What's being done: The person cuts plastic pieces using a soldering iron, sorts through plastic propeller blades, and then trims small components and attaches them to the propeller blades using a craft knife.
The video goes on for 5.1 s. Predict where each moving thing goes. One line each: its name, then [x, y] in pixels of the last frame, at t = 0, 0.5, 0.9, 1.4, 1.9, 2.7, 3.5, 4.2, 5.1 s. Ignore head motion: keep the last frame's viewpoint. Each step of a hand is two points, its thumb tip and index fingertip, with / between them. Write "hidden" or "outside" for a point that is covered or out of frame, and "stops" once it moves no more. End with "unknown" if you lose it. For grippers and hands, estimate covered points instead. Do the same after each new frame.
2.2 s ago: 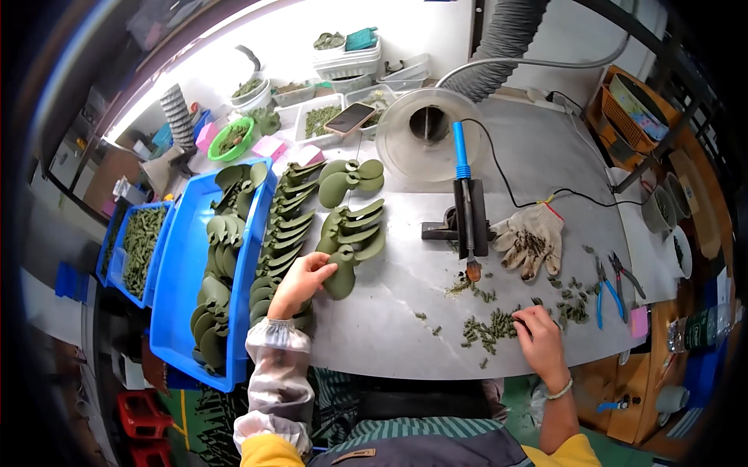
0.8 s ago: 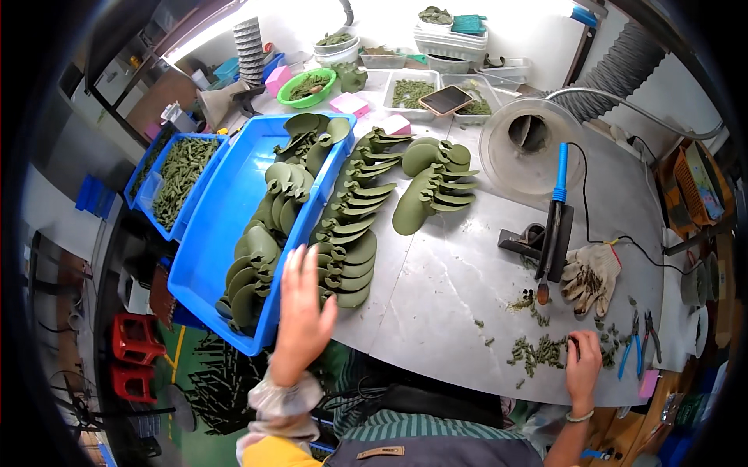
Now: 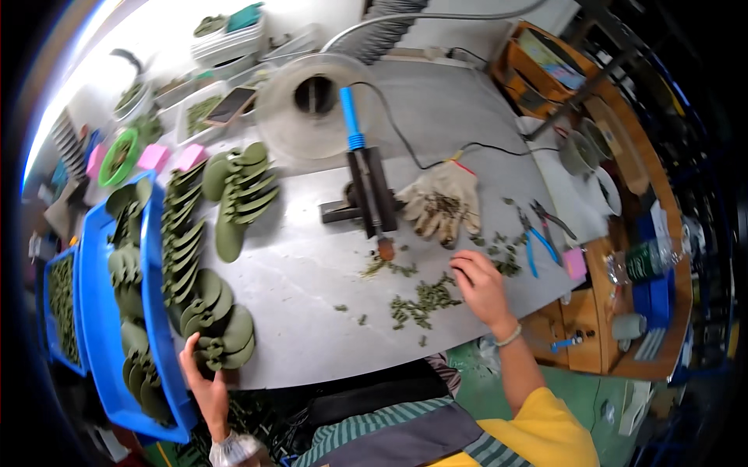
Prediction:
green two-blade propeller: [219, 357] [235, 350] stops
green two-blade propeller: [214, 347] [230, 333] stops
slim metal craft knife: hidden [477, 290] [467, 286] [523, 251] [514, 199] hidden hidden hidden hidden
pile of green plastic scraps: [504, 253] [504, 253] [504, 253] [502, 265] [502, 260] [487, 270] [468, 283] [429, 305] [408, 306]
left hand: [220, 363]/[196, 335] [219, 364]/[193, 330] [303, 353]/[308, 332] [430, 349]/[445, 330] [471, 308]/[475, 266] [486, 311]/[472, 259] [468, 306]/[463, 256] [424, 329]/[417, 284] [368, 334]/[380, 320]
right hand: [459, 271]/[458, 262] [539, 247]/[540, 244] [480, 304]/[487, 297] [518, 263]/[525, 261] [516, 210]/[520, 205] [478, 266]/[480, 255] [478, 253]/[482, 250] [477, 265]/[487, 250] [451, 346]/[434, 305]

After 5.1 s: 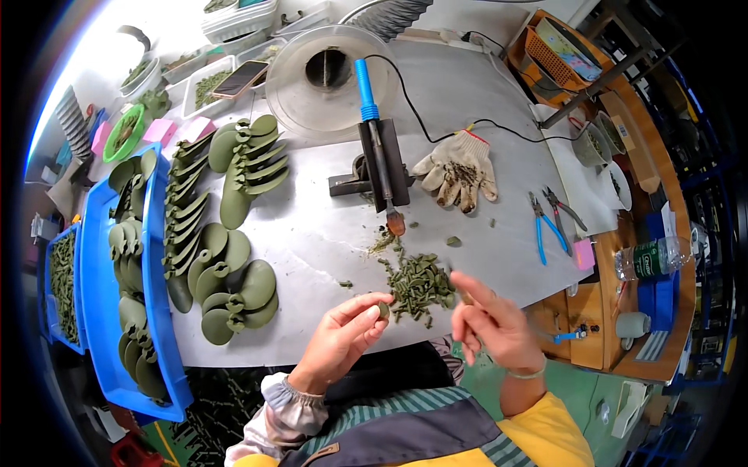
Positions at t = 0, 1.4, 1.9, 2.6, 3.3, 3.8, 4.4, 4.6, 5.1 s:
green two-blade propeller: [235, 322] [235, 322] [247, 321] [365, 283] [374, 266] [377, 262] stops
slim metal craft knife: hidden [453, 320] [456, 302] [469, 220] [445, 216] stops
small green plastic piece: [383, 309] [381, 308] [393, 278] [410, 231] [394, 225] stops
left hand: [373, 310]/[386, 296] [372, 314]/[377, 294] [229, 340]/[210, 331] [323, 284]/[325, 268] [338, 264]/[338, 250] stops
right hand: [459, 327]/[444, 283] [423, 314]/[420, 314] [432, 298]/[422, 300] [453, 216]/[448, 220] [424, 217]/[426, 217] stops

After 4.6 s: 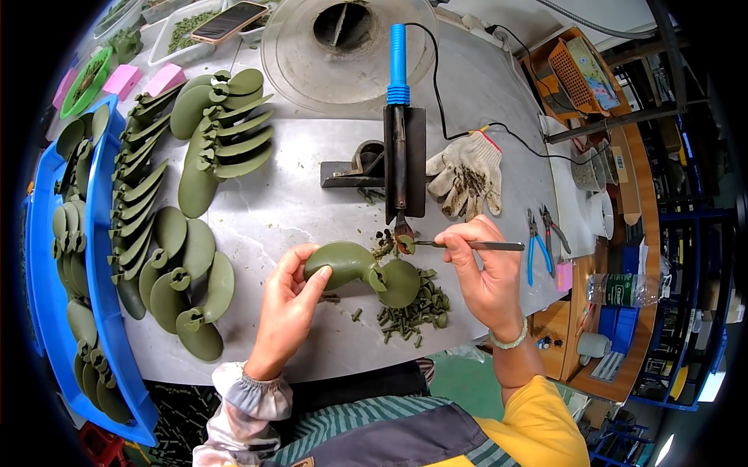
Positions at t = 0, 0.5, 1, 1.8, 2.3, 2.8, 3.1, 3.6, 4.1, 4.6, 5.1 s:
green two-blade propeller: [373, 274] [373, 273] [372, 271] [373, 271] [367, 309] [334, 334] [332, 346] [332, 347] [331, 344] [243, 215] [203, 181]
slim metal craft knife: [470, 245] [470, 244] [464, 277] [459, 285] [473, 313] [459, 360] [454, 372] [437, 383] [425, 381] [453, 358] [484, 273]
small green plastic piece: [406, 243] [406, 243] [393, 271] [394, 272] hidden hidden hidden hidden hidden hidden hidden
left hand: [328, 272]/[325, 253] [327, 272]/[324, 252] [326, 272]/[324, 252] [327, 270]/[322, 251] [315, 304]/[311, 280] [292, 348]/[274, 320] [311, 362]/[304, 343] [307, 363]/[298, 349] [307, 362]/[297, 346] [218, 229]/[214, 211] [178, 195]/[173, 155]
right hand: [442, 240]/[445, 241] [444, 240]/[444, 239] [431, 270]/[434, 269] [421, 279]/[427, 273] [440, 330]/[432, 319] [438, 357]/[423, 332] [419, 368]/[411, 353] [396, 375]/[390, 366] [401, 376]/[390, 366] [452, 360]/[431, 349] [469, 271]/[471, 257]

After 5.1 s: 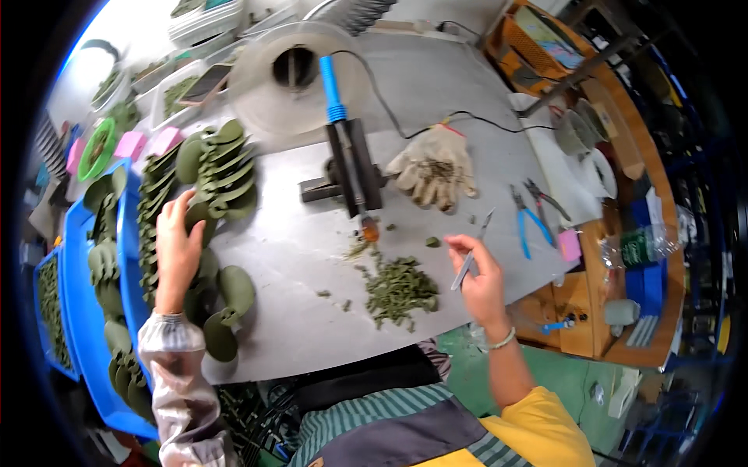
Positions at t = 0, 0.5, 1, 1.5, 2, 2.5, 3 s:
green two-blade propeller: [228, 316] [228, 316] [228, 316] [228, 316] [228, 316] [257, 314] [343, 286]
slim metal craft knife: [471, 252] [469, 267] [402, 323] [417, 334] [409, 336] [464, 287] [442, 227]
small green plastic piece: [432, 242] [401, 284] [369, 327] [348, 323] [350, 325] [374, 278] [396, 235]
left hand: [198, 224]/[191, 193] [244, 348]/[235, 330] [358, 335]/[364, 321] [336, 327]/[340, 312] [328, 344]/[311, 312] [232, 335]/[227, 319] [306, 282]/[309, 265]
right hand: [455, 253]/[455, 239] [446, 273]/[444, 262] [377, 334]/[372, 312] [393, 333]/[387, 329] [390, 333]/[384, 332] [438, 278]/[424, 282] [420, 221]/[421, 229]

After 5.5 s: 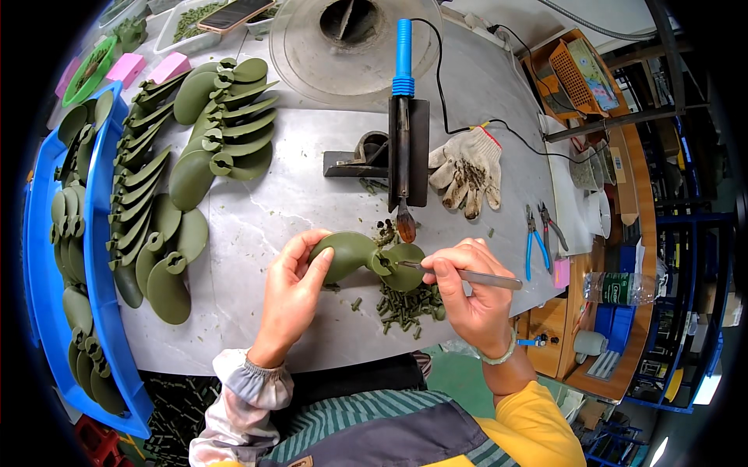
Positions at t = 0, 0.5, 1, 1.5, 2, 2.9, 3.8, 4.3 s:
green two-blade propeller: hidden [375, 270] [331, 318] [318, 329] [323, 330] [315, 315] [242, 205] [223, 182]
slim metal craft knife: hidden [447, 321] [431, 342] [414, 361] [418, 363] [469, 337] [507, 321] [466, 306]

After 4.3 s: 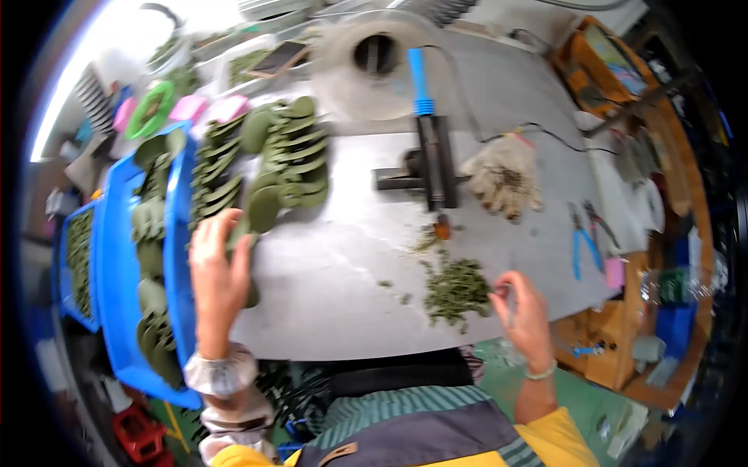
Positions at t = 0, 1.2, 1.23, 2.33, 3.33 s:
green two-blade propeller: [242, 258] [242, 258] [242, 258] [242, 258] [406, 272]
slim metal craft knife: [511, 304] [485, 323] [482, 323] [466, 319] [502, 225]
small green plastic piece: hidden [402, 311] [402, 311] [393, 310] [445, 232]
left hand: [244, 240]/[236, 214] [394, 314]/[400, 299] [394, 314]/[400, 299] [242, 301]/[229, 299] [368, 269]/[372, 254]
right hand: [496, 295]/[504, 289] [456, 320]/[449, 310] [456, 319]/[449, 310] [443, 314]/[433, 311] [478, 223]/[476, 223]

